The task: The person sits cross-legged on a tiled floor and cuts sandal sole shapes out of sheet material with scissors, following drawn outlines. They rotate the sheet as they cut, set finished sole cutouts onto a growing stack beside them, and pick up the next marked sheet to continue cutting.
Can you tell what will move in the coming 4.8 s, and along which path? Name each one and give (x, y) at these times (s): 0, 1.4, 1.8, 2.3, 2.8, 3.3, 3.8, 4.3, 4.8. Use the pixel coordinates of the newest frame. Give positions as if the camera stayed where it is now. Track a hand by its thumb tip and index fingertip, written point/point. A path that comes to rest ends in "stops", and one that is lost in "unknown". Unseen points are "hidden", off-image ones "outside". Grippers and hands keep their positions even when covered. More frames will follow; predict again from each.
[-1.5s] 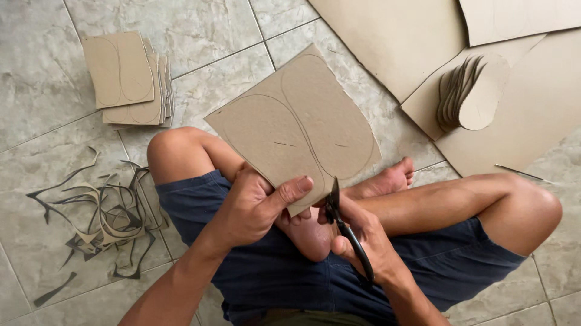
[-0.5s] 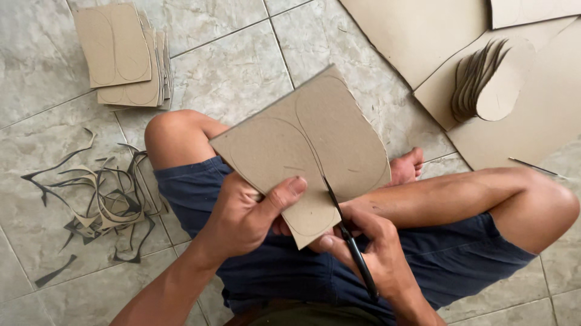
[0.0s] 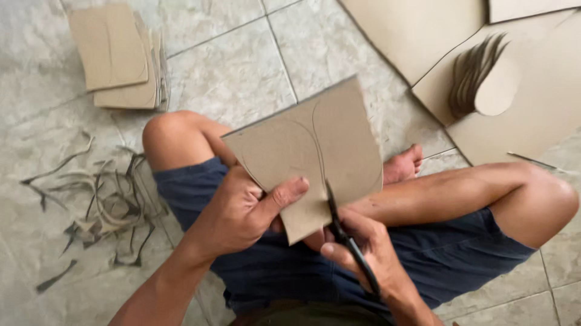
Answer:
black scissors: (339, 228) (347, 225) (354, 227) (352, 232) (352, 231) (351, 230) (350, 228) (345, 233) (345, 224)
tan sole piece with dark backing: (286, 172) (289, 185) (305, 196) (307, 210) (315, 227) (307, 233) (300, 239) (288, 248) (280, 210)
tan sheet with drawn sole outline: (347, 140) (348, 156) (356, 148) (361, 164) (371, 175) (371, 188) (372, 194) (360, 206) (354, 194)
left hand: (303, 182)/(306, 189) (299, 193)/(307, 199) (309, 183)/(307, 188) (298, 186)/(302, 195) (312, 199)/(316, 203) (310, 203)/(317, 212) (314, 211)/(323, 216) (308, 225)/(316, 229) (331, 217)/(313, 176)
right hand: (325, 247)/(328, 236) (342, 256)/(334, 246) (331, 238)/(331, 216) (330, 244)/(339, 234) (343, 237)/(348, 235) (339, 247)/(342, 237) (336, 248)/(337, 231) (336, 257)/(341, 241) (334, 250)/(332, 222)

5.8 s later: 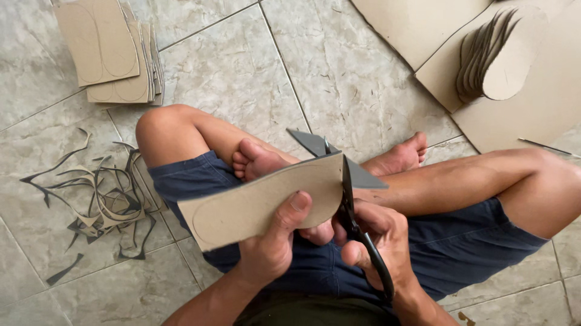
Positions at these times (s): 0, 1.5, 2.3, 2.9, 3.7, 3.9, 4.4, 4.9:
black scissors: (350, 223) (353, 231) (353, 240) (352, 234) (366, 242) (371, 255) (373, 260) (360, 245)
tan sole piece with dark backing: (268, 205) (267, 167) (280, 168) (295, 183) (319, 213) (322, 221) (323, 228) (322, 240)
tan sheet with drawn sole outline: (338, 161) (332, 163) (320, 157) (330, 154) (338, 155) (326, 148) (328, 153) (323, 159)
left hand: (302, 199)/(320, 191) (267, 180)/(273, 185) (282, 177)/(289, 179) (298, 185)/(304, 186) (308, 196)/(317, 186) (312, 201)/(322, 186) (311, 196)/(319, 182) (313, 199)/(325, 185)
right hand: (344, 256)/(336, 231) (354, 271)/(339, 226) (350, 279)/(338, 247) (331, 249)/(343, 239) (342, 246)/(342, 218) (334, 246)/(337, 231) (334, 252)/(344, 242) (331, 249)/(348, 243)

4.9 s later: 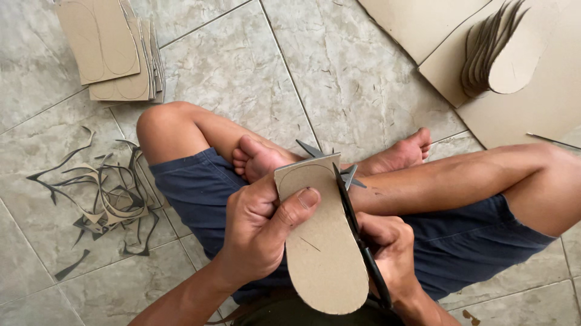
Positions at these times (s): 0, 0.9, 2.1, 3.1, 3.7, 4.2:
black scissors: (361, 243) (353, 230) (359, 218) (352, 224) (351, 225) (349, 230)
tan sole piece with dark backing: (320, 237) (306, 254) (281, 214) (261, 196) (260, 187) (259, 174)
left hand: (311, 197)/(324, 182) (314, 211)/(327, 206) (313, 197)/(332, 201) (303, 194)/(307, 205) (302, 202)/(312, 205) (291, 198)/(312, 197)
right hand: (331, 246)/(349, 240) (336, 250)/(337, 236) (355, 252)/(336, 198) (351, 260)/(335, 229) (362, 270)/(339, 231) (344, 272)/(343, 243)

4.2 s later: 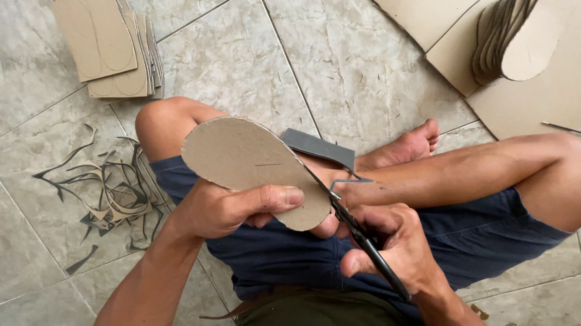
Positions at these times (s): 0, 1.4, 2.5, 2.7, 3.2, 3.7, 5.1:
black scissors: (352, 226) (351, 227) (393, 170) (390, 172) (424, 152) (415, 157) (397, 169)
tan sole piece with dark backing: (256, 170) (245, 164) (329, 194) (329, 195) (292, 171) (362, 161) (538, 4)
tan sheet with drawn sole outline: (319, 149) (319, 149) (319, 149) (319, 149) (319, 149) (319, 149) (331, 166)
left hand: (290, 195)/(312, 194) (282, 182)/(286, 186) (319, 198)/(326, 183) (321, 199)/(327, 186) (284, 177)/(290, 166) (337, 175)/(356, 155) (316, 153)/(322, 152)
right hand: (347, 270)/(346, 239) (334, 249)/(350, 236) (349, 189)/(358, 179) (357, 182)/(363, 180) (392, 156)/(390, 158) (411, 180)/(383, 179) (368, 194)/(375, 170)

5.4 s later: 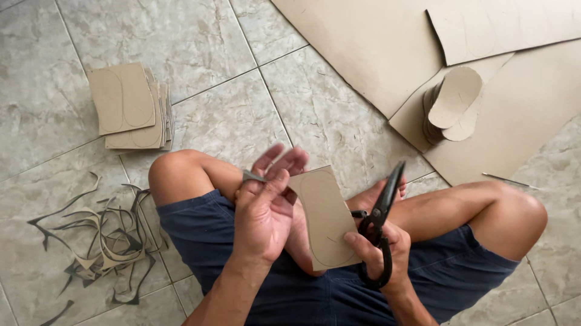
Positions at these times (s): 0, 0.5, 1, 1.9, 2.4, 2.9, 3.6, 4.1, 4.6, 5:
black scissors: (377, 217) (357, 238) (355, 263) (348, 257) (347, 256) (344, 254) (349, 246) (345, 254) stops
tan sheet with drawn sole outline: (325, 217) (304, 206) (311, 247) (312, 261) (306, 264) (290, 263) (276, 223) (270, 237) (266, 224) (263, 215)
left hand: (283, 182)/(283, 157) (293, 186)/(300, 179) (309, 218)/(312, 211) (311, 227)/(316, 224) (314, 230)/(323, 230) (313, 232)/(321, 240) (311, 212)/(311, 217) (303, 227)/(311, 230) (299, 223)/(305, 224) (297, 224)/(298, 227)
right hand: (350, 235)/(355, 232) (347, 257)/(343, 257) (330, 248)/(322, 217) (327, 261)/(332, 252) (337, 271)/(329, 242) (327, 273)/(333, 263) (339, 273)/(327, 240) (336, 287)/(325, 254) (339, 286)/(324, 257) (341, 287)/(329, 265)

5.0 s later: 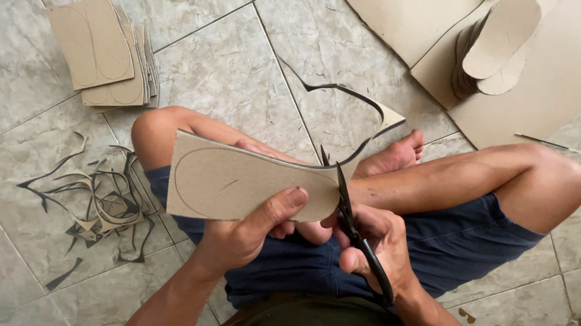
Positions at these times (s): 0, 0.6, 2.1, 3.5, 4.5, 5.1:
black scissors: (348, 225) (345, 224) (365, 247) (356, 238) (359, 233) (358, 234)
tan sheet with drawn sole outline: (251, 183) (249, 161) (298, 191) (306, 223) (308, 241) (294, 238)
left hand: (295, 192)/(297, 195) (299, 190)/(301, 200) (322, 200)/(328, 199) (307, 203)/(319, 191) (313, 220)/(324, 228) (312, 222)/(322, 226)
right hand: (345, 261)/(332, 232) (350, 266)/(332, 230) (333, 253)/(337, 233) (340, 246)/(356, 245) (337, 249)/(341, 239) (342, 257)/(348, 243)

